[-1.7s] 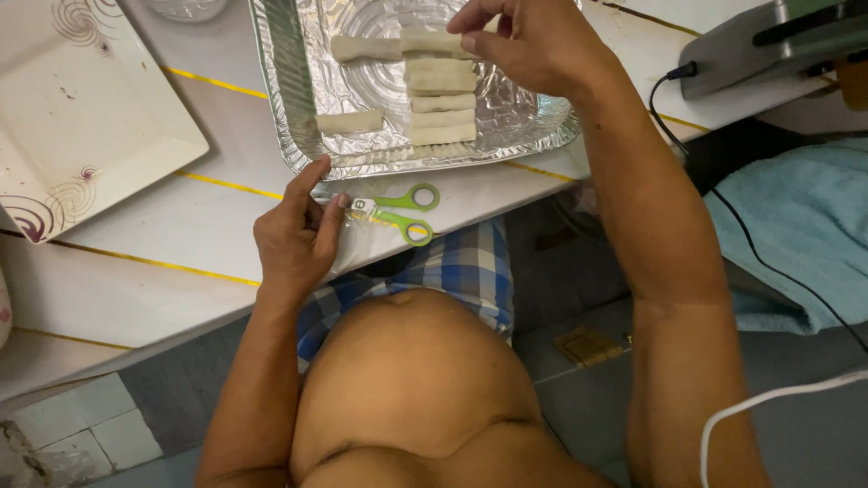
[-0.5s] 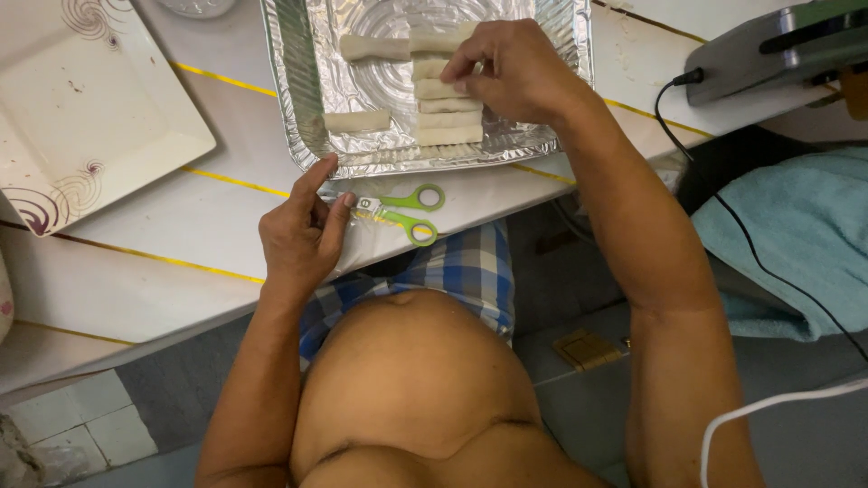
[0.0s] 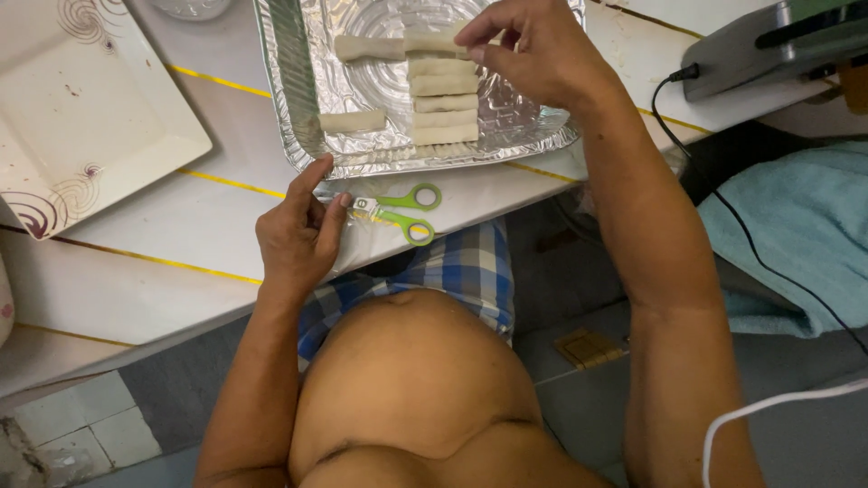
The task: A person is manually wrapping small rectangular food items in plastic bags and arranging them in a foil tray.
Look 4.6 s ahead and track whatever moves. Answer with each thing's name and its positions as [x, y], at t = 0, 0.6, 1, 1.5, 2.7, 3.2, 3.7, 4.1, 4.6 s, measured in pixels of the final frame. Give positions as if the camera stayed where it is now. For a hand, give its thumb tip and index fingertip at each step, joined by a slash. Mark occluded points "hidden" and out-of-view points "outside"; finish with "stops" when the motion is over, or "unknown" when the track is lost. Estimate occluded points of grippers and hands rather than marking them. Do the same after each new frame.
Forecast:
white spring roll: [437, 43] [435, 43] [433, 42] [432, 40] hidden hidden [416, 3] stops
right hand: [470, 51]/[461, 46] [455, 35]/[453, 19] [446, 40]/[437, 26] [439, 44]/[434, 28] unknown

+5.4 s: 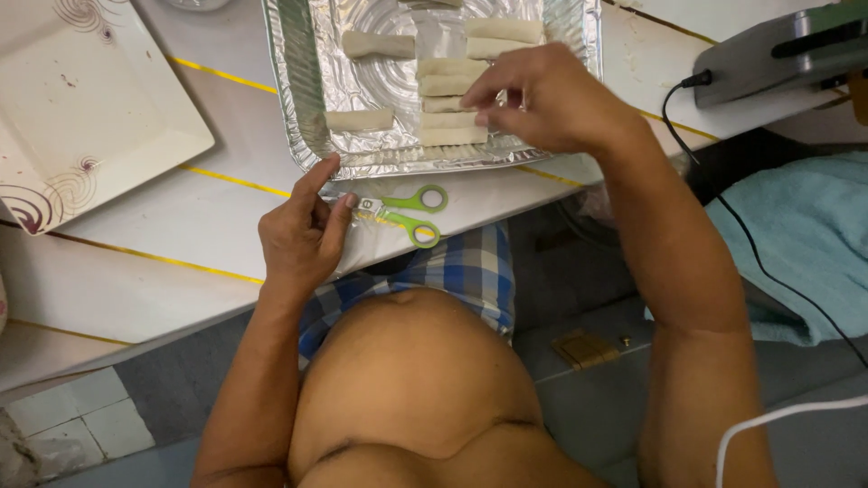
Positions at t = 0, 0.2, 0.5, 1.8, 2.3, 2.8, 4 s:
right hand: [479, 119]/[465, 105] [476, 123]/[444, 118] [449, 116]/[419, 118] [449, 122]/[428, 107] [435, 148]/[412, 137] [457, 100]/[421, 81] [437, 151]/[420, 144]

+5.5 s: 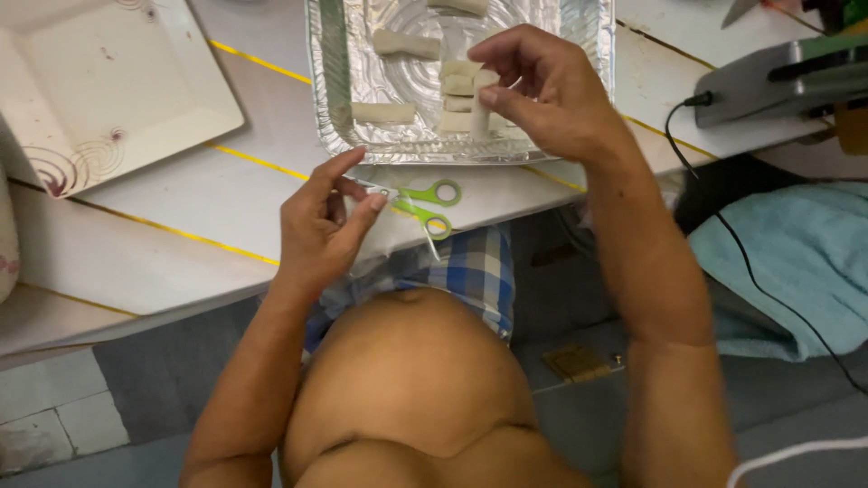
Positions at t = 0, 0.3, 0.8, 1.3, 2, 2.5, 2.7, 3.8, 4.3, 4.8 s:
clear plastic bag: [381, 244] [371, 251] [356, 244] [342, 256] [321, 264] [311, 266] [304, 269] [337, 252] [429, 190] [415, 186]
white spring roll: [483, 106] [405, 140] [348, 170] [319, 189] [298, 194] [288, 201] [279, 204] [374, 181] [473, 111] [493, 103]
left hand: [379, 198]/[361, 152] [401, 191]/[362, 128] [352, 187]/[344, 158] [335, 202]/[326, 173] [325, 217]/[312, 174] [307, 216]/[305, 186] [312, 225]/[297, 181] [379, 184]/[374, 166] [466, 117]/[459, 100] [477, 118]/[475, 91]
right hand: [482, 92]/[472, 60] [416, 128]/[417, 90] [374, 169]/[379, 131] [355, 182]/[363, 135] [335, 185]/[341, 147] [321, 203]/[326, 143] [317, 203]/[323, 146] [396, 198]/[406, 129] [528, 120]/[550, 67] [527, 123]/[532, 78]

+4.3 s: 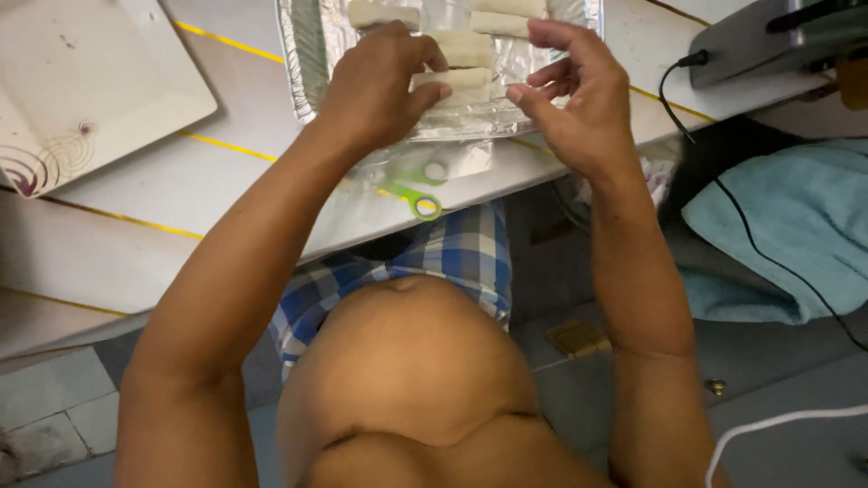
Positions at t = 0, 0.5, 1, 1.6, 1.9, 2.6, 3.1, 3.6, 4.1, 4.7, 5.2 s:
clear plastic bag: [414, 169] [399, 166] [394, 168] [373, 175] [409, 162] [416, 154] [421, 158] [404, 158] [340, 219] [231, 276] [233, 273]
white spring roll: [450, 80] [472, 71] [457, 93] [457, 93] [463, 103] [462, 80] [453, 81] [441, 57] [324, 107] [133, 208] [120, 227]
left hand: [447, 89]/[438, 72] [459, 90]/[456, 61] [420, 116]/[418, 53] [389, 104]/[384, 81] [433, 103]/[430, 94] [442, 117]/[435, 91] [455, 117]/[451, 89] [444, 85]/[434, 66] [361, 134]/[349, 119] [198, 204]/[178, 186] [214, 211]/[183, 187]
right hand: [511, 88]/[530, 28] [511, 92]/[513, 42] [493, 105]/[502, 49] [467, 109]/[471, 101] [494, 106]/[499, 92] [475, 107]/[482, 68] [469, 99]/[486, 50] [467, 77]/[488, 23] [378, 173]/[384, 122] [403, 202]/[402, 178] [400, 208]/[394, 185]

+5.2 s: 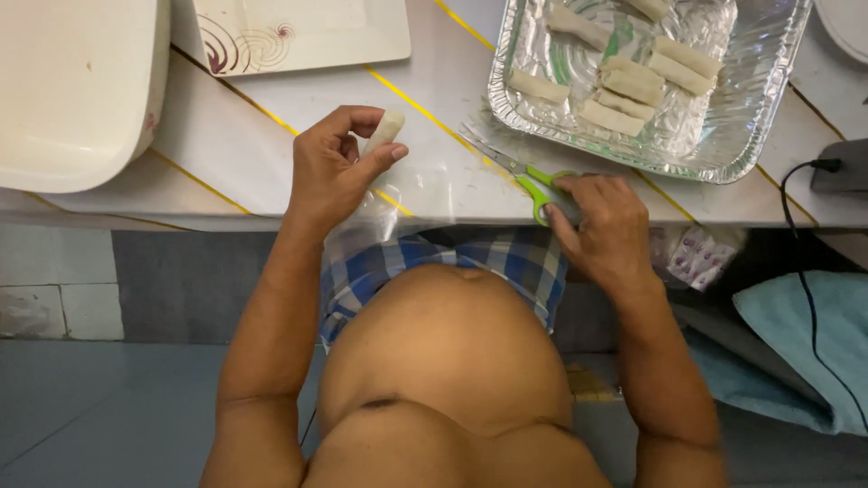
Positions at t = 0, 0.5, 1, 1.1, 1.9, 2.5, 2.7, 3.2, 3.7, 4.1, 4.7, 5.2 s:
green-handled scissors: [522, 174] [522, 171] [523, 177] [516, 181] [489, 184] stops
clear plastic bag: [393, 210] [375, 215] [375, 217] [380, 215] [423, 203] [423, 205] [423, 206] [417, 208] [421, 199] [423, 199] [424, 201] [416, 189]
white spring roll: [382, 134] [373, 137] [379, 137] [385, 135] [436, 130] [437, 135] [437, 136] [434, 131] [424, 127] [428, 140] [433, 145] [424, 127]
left hand: [404, 149]/[385, 118] [389, 147]/[376, 123] [393, 150]/[390, 129] [399, 149]/[399, 128] [449, 140]/[452, 125] [449, 143]/[455, 131] [446, 143]/[454, 131] [447, 136]/[455, 122] [442, 132]/[448, 113] [447, 146]/[453, 134] [448, 153]/[453, 138] [434, 133]/[439, 117]
right hand: [547, 204]/[554, 182] [542, 205]/[546, 173] [534, 226]/[532, 176] [531, 231]/[524, 184] [509, 235]/[500, 187] [510, 234]/[502, 187] [511, 233]/[504, 190] [512, 227]/[500, 188] [505, 235]/[499, 186] [506, 232]/[497, 183] [511, 222]/[502, 182] [507, 234]/[501, 186]

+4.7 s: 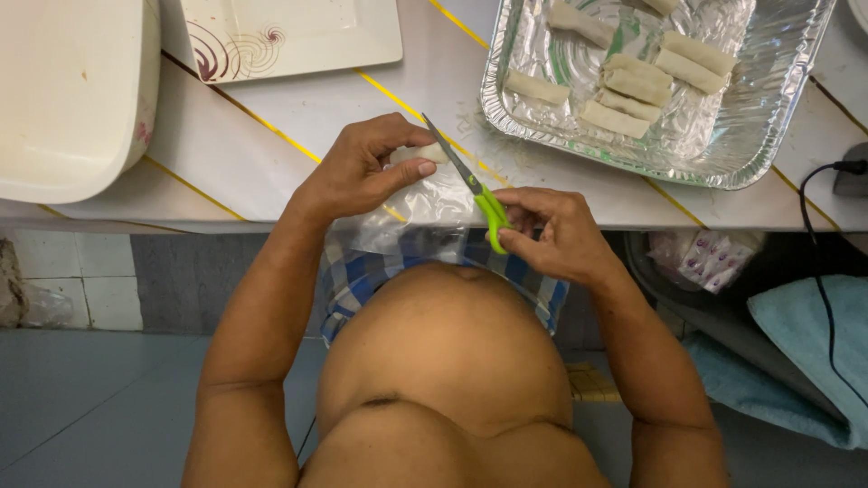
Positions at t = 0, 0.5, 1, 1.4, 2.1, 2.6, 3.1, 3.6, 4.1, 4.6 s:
green-handled scissors: [479, 192] [483, 192] [490, 185] [492, 184] [506, 187] [509, 185] [497, 187] [516, 191] [531, 205] [531, 205]
clear plastic bag: [408, 213] [401, 200] [401, 201] [397, 224] [399, 211] [405, 208] [406, 213] [459, 227] [506, 238] [515, 256]
white spring roll: [418, 155] [409, 136] [407, 121] [406, 127] [410, 136] [419, 130] [422, 137] [494, 151] [541, 179] [566, 206]
left hand: [432, 163]/[438, 148] [419, 143]/[424, 126] [413, 124]/[421, 121] [418, 144]/[423, 128] [412, 143]/[415, 131] [416, 135]/[426, 131] [423, 146]/[429, 134] [502, 163]/[507, 147] [549, 194]/[557, 169] [571, 221]/[570, 195]
right hand: [501, 232]/[493, 191] [497, 245]/[492, 195] [503, 239]/[501, 188] [505, 239]/[503, 189] [525, 235]/[531, 191] [522, 236]/[528, 193] [518, 231]/[524, 187] [536, 216]/[537, 178] [545, 212]/[554, 189] [574, 226]/[584, 184]

